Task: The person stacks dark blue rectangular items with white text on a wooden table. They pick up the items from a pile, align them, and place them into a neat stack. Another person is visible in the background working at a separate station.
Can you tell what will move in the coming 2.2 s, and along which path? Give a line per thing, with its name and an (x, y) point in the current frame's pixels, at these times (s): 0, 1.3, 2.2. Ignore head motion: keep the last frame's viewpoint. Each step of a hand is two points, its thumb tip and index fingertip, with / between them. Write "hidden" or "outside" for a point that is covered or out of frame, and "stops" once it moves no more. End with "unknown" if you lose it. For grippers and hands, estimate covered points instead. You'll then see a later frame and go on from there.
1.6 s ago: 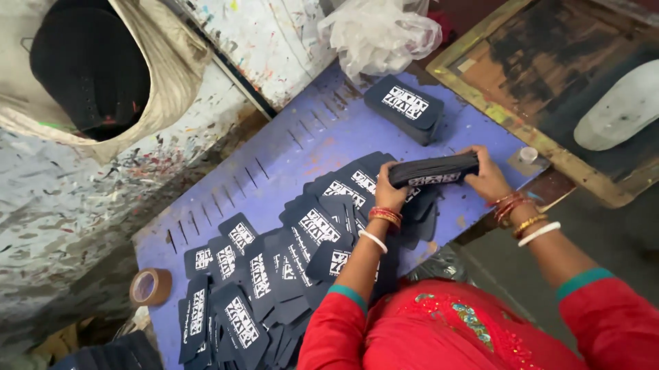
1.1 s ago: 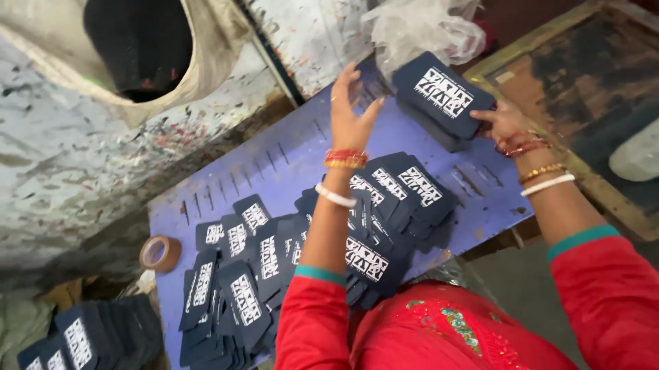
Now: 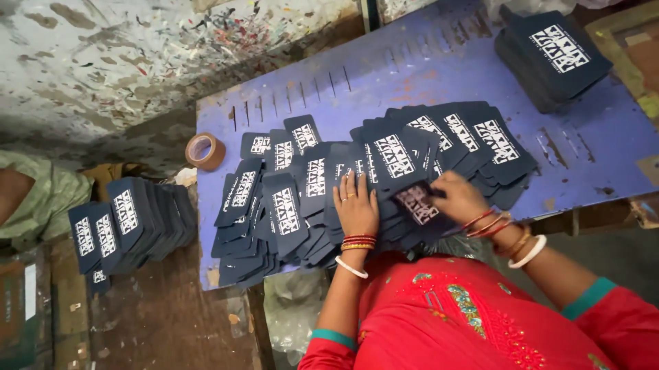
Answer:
bundle of dark blue printed pieces: (417, 206) (431, 150) (390, 186)
left hand: (372, 191)/(361, 175) (330, 188)/(322, 180) (371, 190)/(364, 186)
right hand: (427, 199)/(436, 188) (439, 158)/(454, 146) (400, 181)/(411, 169)

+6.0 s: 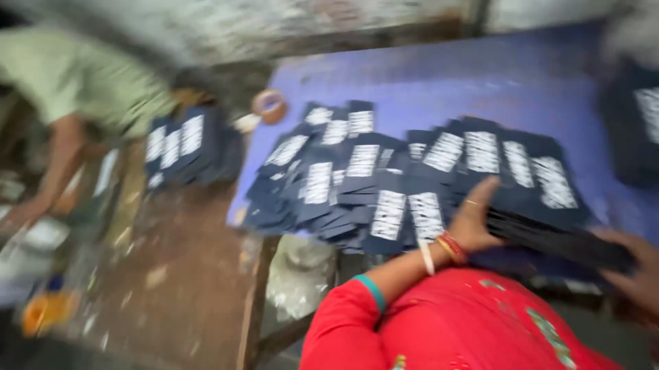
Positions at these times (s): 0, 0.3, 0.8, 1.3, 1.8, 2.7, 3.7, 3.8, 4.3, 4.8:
bundle of dark blue printed pieces: (556, 242) (571, 236) (597, 228) outside outside stops
bundle of dark blue printed pieces: hidden hidden hidden hidden (516, 147) (513, 153) (530, 156) (540, 157) (491, 178) (482, 199)
left hand: (510, 238)/(497, 179) (540, 249)/(519, 179) (547, 224)/(555, 195) (603, 69)/outside (431, 166)/(415, 164) (460, 146)/(422, 130) (415, 156)/(409, 144) (414, 160)/(406, 149) (459, 204)/(441, 189) (451, 181)/(440, 188)
right hand: (600, 267)/(601, 238) (586, 266)/(650, 216) (630, 259)/(647, 229) outside (523, 159)/(539, 144) (529, 168)/(555, 181) (571, 183)/(573, 169) (571, 179)/(580, 166) (510, 197)/(536, 183) (490, 206)/(497, 189)

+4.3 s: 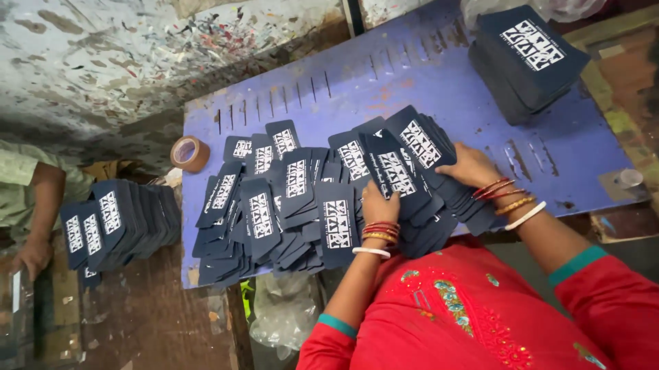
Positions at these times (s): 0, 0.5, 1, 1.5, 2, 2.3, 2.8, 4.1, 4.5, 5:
bundle of dark blue printed pieces: (414, 159) (414, 180) (435, 181) (446, 151) (468, 171) (472, 161) (491, 166) (536, 28) stops
single dark blue printed piece: hidden hidden (431, 104) (431, 104) (431, 104) (431, 104) (431, 104) (431, 104) (423, 107) (386, 156)
left hand: (396, 192)/(377, 182) (384, 172)/(378, 181) (430, 191)/(410, 180) (444, 190)/(407, 157) (427, 187)/(416, 155) (450, 179)/(417, 135) (452, 174)/(449, 148) (327, 164)/(307, 146) (328, 216)/(319, 215) (320, 218)/(315, 218)
right hand: (438, 171)/(455, 151) (422, 185)/(425, 167) (442, 161)/(435, 160) (464, 176)/(469, 139) (482, 186)/(468, 156) (502, 171)/(521, 133) (516, 182)/(529, 151) (562, 47)/(614, 17) (429, 111)/(443, 83) (387, 146)/(393, 128)

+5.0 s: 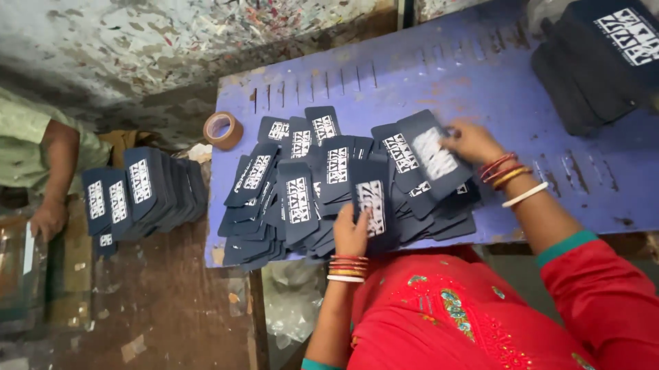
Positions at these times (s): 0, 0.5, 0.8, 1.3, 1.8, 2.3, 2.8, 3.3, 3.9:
single dark blue printed piece: (435, 154) (416, 165) hidden hidden hidden hidden hidden hidden hidden
bundle of dark blue printed pieces: (417, 180) (415, 179) (408, 168) (496, 170) (483, 176) (500, 179) (489, 191) (504, 195) (501, 165)
left hand: (368, 210)/(361, 209) (356, 182)/(350, 182) (358, 178)/(350, 180) (398, 167)/(393, 169) (465, 170)/(456, 169) (470, 183)/(458, 176) (487, 188)/(479, 180) (504, 193)/(495, 188) (501, 176)/(503, 165)
right hand: (441, 143)/(446, 127) (429, 159)/(431, 160) (417, 170)/(438, 151) (526, 175)/(538, 154) (512, 163)/(546, 144) (576, 164)/(586, 149) (538, 179)/(544, 179) (557, 184)/(550, 189) (561, 177)/(546, 167)

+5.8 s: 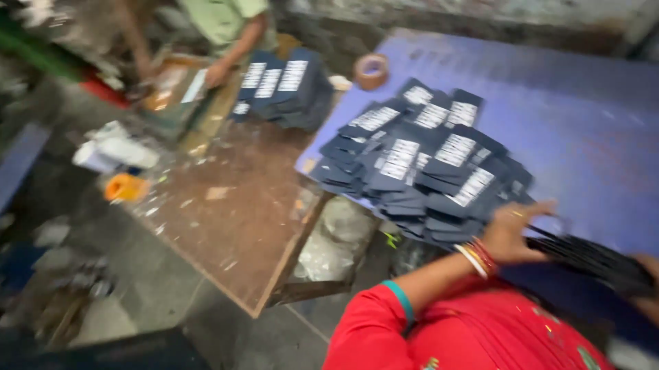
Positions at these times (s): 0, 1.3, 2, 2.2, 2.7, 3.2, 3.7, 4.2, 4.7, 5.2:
bundle of dark blue printed pieces: (592, 262) (629, 283) outside outside outside stops
bundle of dark blue printed pieces: hidden (460, 183) (460, 183) (460, 183) (460, 183) (458, 179) (514, 208) (577, 229) (643, 233) (622, 274)
left hand: (553, 257)/(549, 210) (575, 291)/(588, 224) (535, 179)/(534, 131) (442, 177)/(436, 151) (433, 163)/(430, 146) (439, 198)/(447, 174) (436, 188)/(436, 165) (558, 232)/(527, 184) (503, 180)/(477, 147) (549, 273)/(566, 216)
right hand: (617, 287)/(619, 266) (646, 330)/outside outside outside (512, 208)/(508, 217) (464, 189)/(471, 200) (522, 222)/(519, 223) (581, 266)/(570, 256) (655, 265)/outside (626, 294)/(631, 248)

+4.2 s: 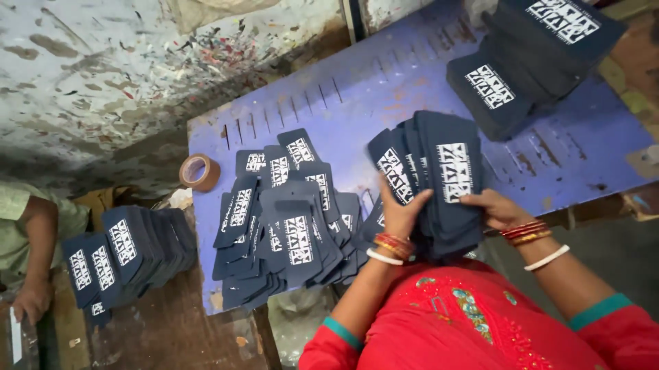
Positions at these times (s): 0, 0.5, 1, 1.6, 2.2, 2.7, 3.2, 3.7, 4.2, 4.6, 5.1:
bundle of dark blue printed pieces: (435, 177) (466, 156) (481, 189) (480, 168) (487, 178) (488, 177) (488, 172) (498, 185) (507, 80) stops
small bunch of dark blue printed pieces: hidden (413, 201) (413, 201) (413, 201) (413, 201) (413, 201) (413, 201) (413, 201) (413, 201) (411, 205) (419, 225)
left hand: (427, 192)/(382, 172) (365, 187)/(328, 176) (449, 224)/(421, 180) (462, 187)/(421, 151) (465, 199)/(479, 154) (478, 206)/(430, 165) (465, 200)/(439, 163) (467, 202)/(458, 169) (414, 126)/(388, 93) (386, 208)/(367, 188) (416, 224)/(397, 208)
right hand: (459, 197)/(448, 193) (489, 172)/(482, 127) (495, 199)/(470, 169) (516, 180)/(515, 132) (513, 194)/(484, 152) (506, 207)/(518, 151) (517, 200)/(520, 154) (533, 205)/(530, 169) (527, 102)/(519, 97) (533, 108)/(523, 112) (446, 215)/(444, 221)

